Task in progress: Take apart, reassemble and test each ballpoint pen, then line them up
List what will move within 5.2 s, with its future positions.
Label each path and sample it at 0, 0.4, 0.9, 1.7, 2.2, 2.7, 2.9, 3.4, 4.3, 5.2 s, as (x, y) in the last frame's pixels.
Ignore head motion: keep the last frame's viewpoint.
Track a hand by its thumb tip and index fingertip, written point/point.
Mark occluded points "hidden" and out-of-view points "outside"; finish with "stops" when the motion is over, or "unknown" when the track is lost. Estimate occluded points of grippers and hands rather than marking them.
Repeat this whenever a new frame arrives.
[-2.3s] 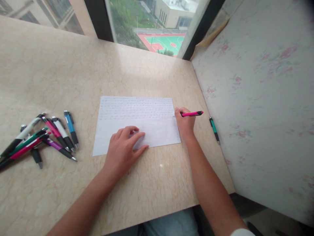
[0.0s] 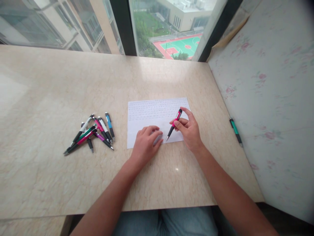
pink ballpoint pen: (175, 124) (174, 124) (176, 119) (230, 125) (231, 125) (231, 126) (230, 124) (234, 132) stops
blue ballpoint pen (barrel): (110, 125) (110, 125) (110, 125) (110, 125) (110, 125) (110, 125) (110, 125) (110, 125) (119, 119) (151, 122)
left hand: (160, 139)/(163, 135) (161, 140)/(163, 135) (160, 139)/(162, 135) (159, 138)/(161, 135) (159, 139)/(161, 135) (159, 139)/(161, 135) (159, 139)/(161, 135) (147, 135)/(149, 128) (118, 122)/(116, 114) (154, 123)/(150, 120)
right hand: (175, 121)/(180, 108) (174, 121)/(181, 106) (177, 121)/(176, 121) (233, 129)/(232, 128) (233, 129)/(233, 128) (234, 130)/(233, 129) (232, 129)/(233, 127) (178, 116)/(176, 119) (183, 117)/(180, 119) (168, 125)/(166, 134)

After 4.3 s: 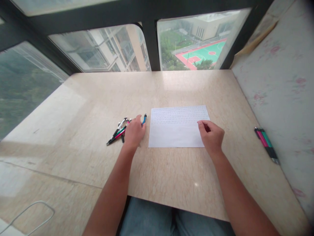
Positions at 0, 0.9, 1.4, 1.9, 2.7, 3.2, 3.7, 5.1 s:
blue ballpoint pen (barrel): (144, 121) (170, 125) (171, 129) (168, 129) (168, 130) (167, 128) (167, 128) (164, 128)
small metal pen tip cone: hidden hidden hidden hidden hidden (186, 130) (184, 129) (175, 121)
left hand: (143, 123)/(142, 117) (173, 125)/(169, 123) (175, 130)/(176, 129) (174, 130)/(173, 128) (176, 131)/(175, 129) (175, 129)/(173, 128) (173, 129)/(172, 127) (170, 128)/(170, 127)
right hand: (201, 123)/(198, 125) (186, 128)/(183, 137) (189, 126)/(192, 139) (185, 130)/(185, 137) (186, 129)/(188, 139) (188, 129)/(186, 136) (185, 130)/(184, 129) (184, 120)/(180, 117)

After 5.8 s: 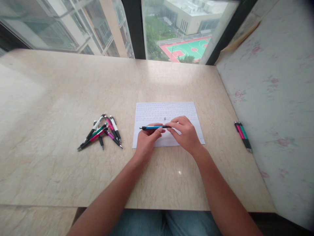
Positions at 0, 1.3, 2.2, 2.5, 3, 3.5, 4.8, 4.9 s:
blue ballpoint pen (barrel): (154, 128) (152, 127) (151, 125) (151, 125) (152, 125) (151, 125) (148, 124) (148, 124)
black rubber pen grip: (167, 127) (167, 119) stops
black pen lower tube: hidden (166, 127) (166, 125) (167, 125) (167, 126) (167, 126) (175, 122) (179, 120)
left hand: (163, 128)/(162, 125) (162, 127)/(161, 125) (159, 125)/(158, 124) (159, 126)/(158, 123) (160, 126)/(159, 124) (160, 126)/(158, 124) (156, 124)/(155, 122) (154, 123)/(154, 122)
right hand: (170, 128)/(165, 126) (172, 123)/(169, 130) (170, 127)/(169, 128) (172, 124)/(171, 132) (171, 125)/(169, 130) (172, 124)/(171, 130) (181, 122)/(180, 121) (185, 119)/(183, 119)

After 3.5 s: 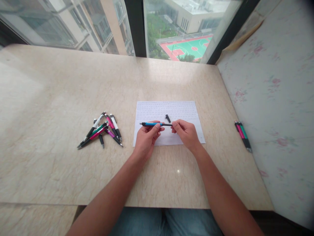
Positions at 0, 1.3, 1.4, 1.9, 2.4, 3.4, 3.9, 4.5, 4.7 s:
blue ballpoint pen (barrel): (152, 124) (149, 123) (149, 123) (150, 124) (151, 124) (146, 123) (148, 123) (149, 123) (151, 123)
black pen lower tube: (168, 125) (176, 121) (180, 119) (175, 119) (170, 120) stops
left hand: (161, 125)/(159, 122) (156, 123)/(155, 121) (155, 122)/(155, 121) (158, 124)/(157, 123) (159, 124)/(158, 123) (156, 122)/(153, 121) (158, 124)/(156, 121) (159, 124)/(157, 122) (161, 124)/(159, 123)
right hand: (173, 123)/(171, 129) (182, 121)/(180, 120) (186, 119)/(184, 118) (178, 122)/(175, 119) (176, 122)/(173, 120) (178, 121)/(178, 123) (177, 123)/(177, 123) (178, 121)/(175, 123) (176, 121)/(171, 125)

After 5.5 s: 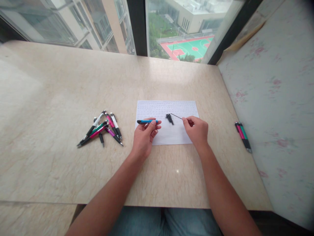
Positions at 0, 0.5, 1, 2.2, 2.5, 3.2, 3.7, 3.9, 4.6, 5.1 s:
blue ballpoint pen (barrel): (148, 121) (149, 122) (155, 125) (155, 124) (155, 124) (163, 124) (171, 118) (183, 116) (181, 118) (181, 118)
left hand: (157, 121)/(155, 120) (158, 122)/(156, 121) (166, 127)/(162, 126) (164, 126)/(162, 126) (164, 126)/(162, 126) stops
right hand: (184, 119)/(184, 124) (179, 123)/(181, 128) (168, 124)/(164, 130) (180, 123)/(176, 121) (180, 121)/(177, 119) (172, 123)/(170, 125) (177, 123)/(176, 125) (186, 120)/(186, 124) (184, 123)/(185, 125) (186, 119)/(187, 123)

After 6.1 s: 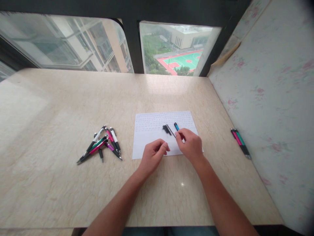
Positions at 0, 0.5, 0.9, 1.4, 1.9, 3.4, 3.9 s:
blue ballpoint pen (barrel): (177, 128) (179, 130) (162, 136) (158, 137) (157, 137) (154, 133) (151, 132)
left hand: (168, 144)/(169, 152) (166, 142)/(169, 148) (162, 137)/(160, 135) (157, 134)/(157, 134) (156, 133)/(156, 134) (152, 132)/(153, 134) (149, 131)/(150, 133)
right hand: (177, 134)/(177, 137) (182, 135)/(183, 135) (168, 142)/(168, 141) (181, 133)/(174, 131) (177, 133)/(173, 135) (177, 131)/(175, 132) (178, 136)/(179, 139)

